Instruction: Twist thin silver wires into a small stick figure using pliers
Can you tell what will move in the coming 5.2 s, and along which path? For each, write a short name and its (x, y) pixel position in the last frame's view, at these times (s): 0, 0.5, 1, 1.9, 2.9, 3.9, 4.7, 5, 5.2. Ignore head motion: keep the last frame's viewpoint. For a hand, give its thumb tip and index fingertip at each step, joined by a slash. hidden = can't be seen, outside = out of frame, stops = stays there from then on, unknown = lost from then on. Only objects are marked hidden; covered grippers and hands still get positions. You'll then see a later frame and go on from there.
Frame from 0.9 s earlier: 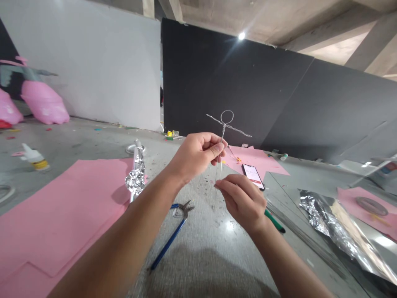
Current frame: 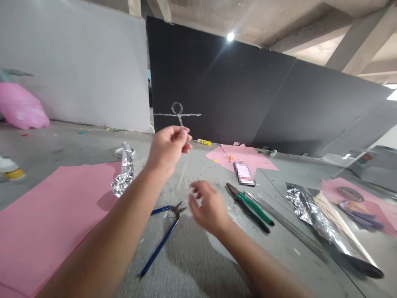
silver wire stick figure: (182, 125) (162, 110) (163, 110) (203, 131) (204, 132) (203, 137) (205, 139) (210, 140) (211, 142)
blue-handled pliers: (169, 222) (178, 222) (324, 218) (289, 220) stops
left hand: (186, 133)/(189, 132) (174, 122)/(174, 118) (173, 122)/(173, 119) (210, 141)/(212, 142) (207, 142)/(210, 143) (207, 143)/(209, 148) (210, 144)/(212, 147) (214, 146)/(215, 149) (214, 149)/(216, 152)
right hand: (192, 195)/(189, 186) (176, 232)/(183, 228) (319, 220)/(318, 219) (207, 180)/(198, 179) (209, 182)/(203, 181) (210, 168)/(205, 175) (203, 171)/(201, 171) (206, 171)/(203, 177) (208, 173)/(203, 180)

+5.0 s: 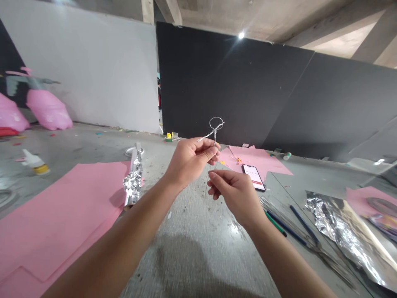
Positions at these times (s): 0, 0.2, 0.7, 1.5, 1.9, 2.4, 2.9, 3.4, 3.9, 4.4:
silver wire stick figure: (215, 141) (217, 143) (216, 145) (217, 149) (199, 150) (198, 153) (202, 153) (202, 153) (203, 158) (200, 161)
left hand: (219, 148)/(221, 151) (220, 150)/(222, 154) (219, 153)/(221, 156) (221, 154)/(222, 157) (217, 156)/(212, 153) (210, 163)/(211, 157) (215, 161)/(209, 162) (218, 158)/(211, 161) (220, 160)/(211, 164) (224, 161)/(207, 165)
right hand: (211, 173)/(208, 180) (213, 176)/(208, 182) (218, 181)/(208, 182) (224, 186)/(214, 182) (218, 176)/(212, 177) (222, 170)/(217, 173) (237, 172)/(226, 170) (238, 166)/(230, 167) (237, 166)/(234, 167) (238, 167)/(237, 174)

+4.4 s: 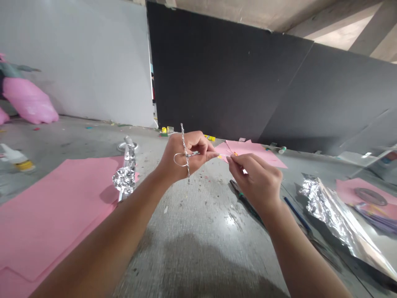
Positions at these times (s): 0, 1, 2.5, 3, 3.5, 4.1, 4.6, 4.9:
silver wire stick figure: (195, 154) (193, 152) (212, 181) (163, 205) (157, 218) (163, 226) stops
blue-handled pliers: (300, 222) (300, 222) (292, 217) (264, 189) (222, 231) (204, 245) (227, 244) (220, 234)
left hand: (220, 154)/(202, 158) (218, 158)/(199, 157) (233, 184)/(229, 188) (191, 192)/(184, 203) (178, 203)/(178, 206) (178, 210)/(180, 212) (177, 205)/(178, 208) (177, 205)/(178, 207)
right hand: (234, 160)/(233, 167) (234, 162)/(232, 169) (295, 205)/(298, 202) (277, 201)/(272, 195) (238, 250)/(215, 242) (203, 258)/(212, 240) (228, 250)/(224, 254) (232, 261)/(232, 256)

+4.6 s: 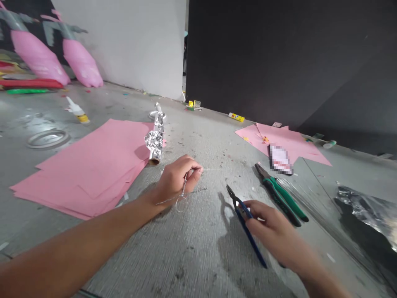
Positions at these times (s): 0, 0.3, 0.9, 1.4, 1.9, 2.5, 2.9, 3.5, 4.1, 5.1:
silver wire stick figure: (185, 184) (184, 184) (188, 194) (188, 192) (189, 191) (189, 195) (192, 211) (196, 216) (195, 219) (194, 219)
blue-handled pliers: (243, 217) (242, 205) (242, 208) (254, 204) (273, 211) (252, 221) (240, 228) stops
left hand: (200, 170)/(201, 173) (200, 170)/(201, 172) (206, 178)/(207, 178) (206, 178)/(206, 178) (205, 175)/(204, 177) (206, 177)/(207, 178) (203, 186)/(217, 186) (209, 190)/(218, 191) (209, 191)/(218, 191) (212, 193)/(220, 191)
right hand: (245, 222)/(239, 224) (252, 230)/(253, 226) (245, 228)/(256, 231) (248, 215)/(255, 225) (272, 214)/(292, 238) (248, 208)/(230, 210) (237, 216)/(220, 223) (234, 215)/(219, 227) (233, 213)/(222, 229) (235, 214)/(226, 239)

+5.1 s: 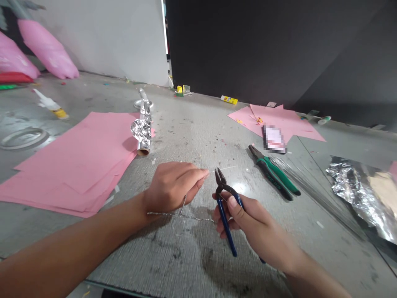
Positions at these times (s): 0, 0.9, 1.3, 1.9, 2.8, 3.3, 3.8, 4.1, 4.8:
silver wire stick figure: (184, 204) (184, 206) (185, 207) (182, 195) (185, 206) (189, 199) (190, 184) (182, 197) (178, 203)
blue-handled pliers: (228, 207) (229, 207) (230, 208) (229, 206) (231, 203) (233, 196) (235, 191) (227, 197) (225, 200)
left hand: (201, 177)/(209, 174) (200, 178)/(208, 175) (201, 177)/(208, 176) (202, 175)/(205, 176) (198, 179)/(203, 182) (203, 177)/(205, 180) (210, 176)/(209, 166) (213, 181)/(211, 176) (207, 182)/(209, 184)
right hand: (225, 195)/(218, 219) (226, 195)/(218, 213) (225, 194)/(219, 216) (226, 194)/(213, 209) (225, 196)/(230, 221) (228, 197)/(237, 217) (231, 196)/(226, 194) (223, 203)/(218, 200) (221, 207)/(217, 203)

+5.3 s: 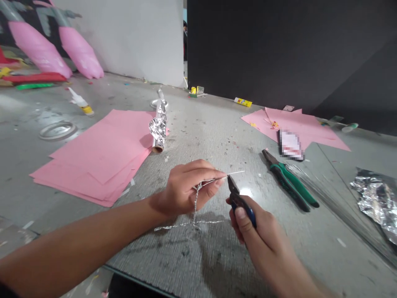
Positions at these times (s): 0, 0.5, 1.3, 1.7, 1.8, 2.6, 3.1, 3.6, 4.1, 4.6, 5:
silver wire stick figure: (197, 197) (202, 201) (199, 194) (219, 190) (215, 189) (222, 187) (225, 190) (228, 191) (228, 191) (230, 193) (243, 197)
blue-handled pliers: (240, 204) (240, 206) (239, 203) (253, 192) (251, 192) (245, 193) stops
left hand: (221, 181)/(229, 178) (212, 182)/(227, 174) (222, 182)/(225, 174) (220, 168)/(226, 182) (222, 171)/(224, 181) (226, 184)/(220, 193) (229, 190)/(219, 200) (230, 190)/(221, 200) (230, 193)/(222, 203) (229, 198)/(230, 202) (238, 208)/(246, 200)
right hand: (234, 209)/(225, 206) (235, 208)/(231, 217) (235, 208)/(228, 206) (248, 197)/(244, 192) (247, 197)/(243, 192) (265, 187)/(268, 175) (249, 194)/(245, 192) (251, 195)/(247, 195) (252, 195)/(249, 197) (254, 193)/(250, 194) (257, 190)/(257, 190)

